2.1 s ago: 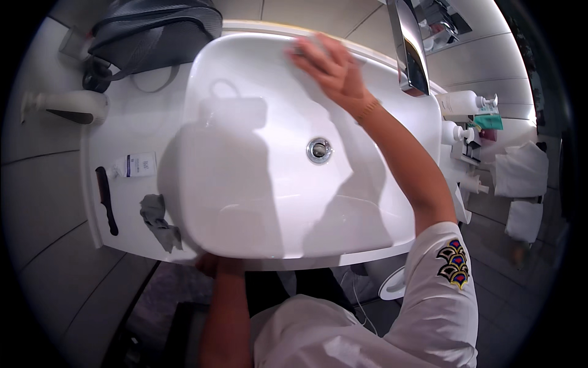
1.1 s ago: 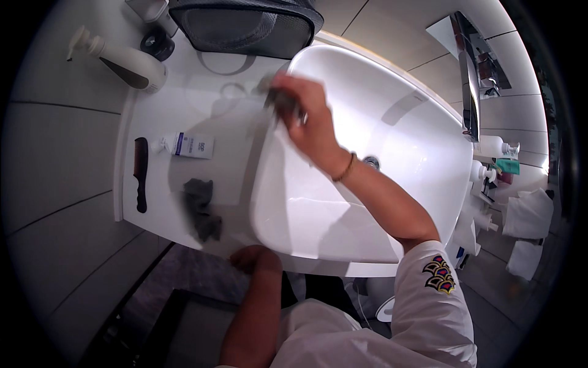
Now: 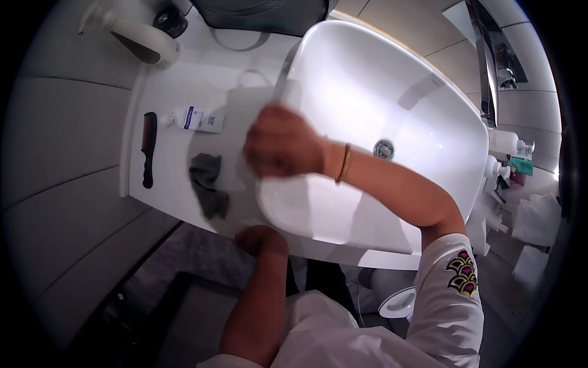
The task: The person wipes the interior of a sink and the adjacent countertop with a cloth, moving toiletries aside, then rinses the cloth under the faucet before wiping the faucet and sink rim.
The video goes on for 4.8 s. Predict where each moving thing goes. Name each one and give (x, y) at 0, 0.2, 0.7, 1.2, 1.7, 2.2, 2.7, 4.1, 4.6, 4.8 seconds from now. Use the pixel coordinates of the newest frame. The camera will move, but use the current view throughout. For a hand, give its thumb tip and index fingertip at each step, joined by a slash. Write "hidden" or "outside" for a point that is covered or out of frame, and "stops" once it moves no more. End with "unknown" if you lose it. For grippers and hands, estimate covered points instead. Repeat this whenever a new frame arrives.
small beige-gray wiping cloth: (297, 62) (296, 60) (363, 127) (413, 196) (439, 244) (396, 172) (436, 184) (463, 178) stops
left hand: (250, 230)/(242, 238) (260, 227)/(252, 232) (253, 237)/(247, 232) (221, 217)/(219, 220) (234, 203)/(228, 205) (219, 207)/(214, 206) (231, 204)/(229, 204) (212, 205)/(213, 206) (229, 200)/(225, 200) (241, 200)/(234, 201)
right hand: (257, 159)/(256, 154) (285, 57)/(291, 52) (306, 247)/(300, 247) (423, 264)/(422, 257) (445, 251)/(445, 249) (402, 184)/(399, 182) (444, 195)/(436, 190) (457, 193)/(460, 180) (461, 196)/(472, 182) (463, 190)/(468, 181)

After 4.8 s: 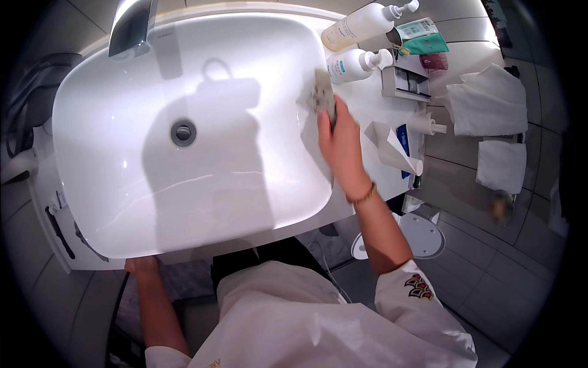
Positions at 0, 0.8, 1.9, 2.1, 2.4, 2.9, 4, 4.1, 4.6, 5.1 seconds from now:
small beige-gray wiping cloth: (322, 95) (332, 57) (301, 32) (334, 97) (334, 164) (326, 188) (155, 227) (227, 219) (252, 215) (246, 221)
left hand: (133, 233)/(134, 234) (135, 234)/(135, 234) (130, 254)/(133, 255) (145, 243)/(142, 247) (144, 247)/(143, 245) (155, 240)/(152, 240) (158, 229)/(163, 229) (166, 222)/(171, 223) (158, 233)/(161, 230) (144, 228)/(151, 227)
right hand: (321, 113)/(329, 96) (328, 64)/(326, 77) (296, 40)/(303, 43) (330, 110)/(332, 104) (323, 171)/(324, 163) (317, 187)/(310, 176) (158, 218)/(146, 212) (238, 211)/(220, 200) (260, 207)/(239, 193) (242, 232)/(246, 213)

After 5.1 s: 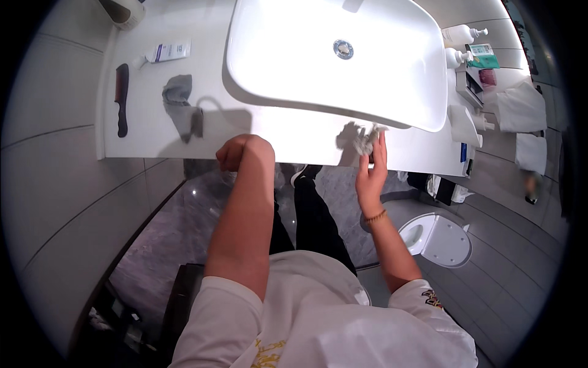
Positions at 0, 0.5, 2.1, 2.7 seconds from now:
small beige-gray wiping cloth: (366, 139) (310, 125) (271, 137) (350, 139)
left hand: (224, 141)/(230, 144) (232, 240)/(234, 239) (235, 240)/(239, 239) (255, 214)/(259, 212)
right hand: (359, 149)/(367, 131) (333, 133)/(337, 117) (282, 149)/(284, 129) (343, 154)/(351, 138)

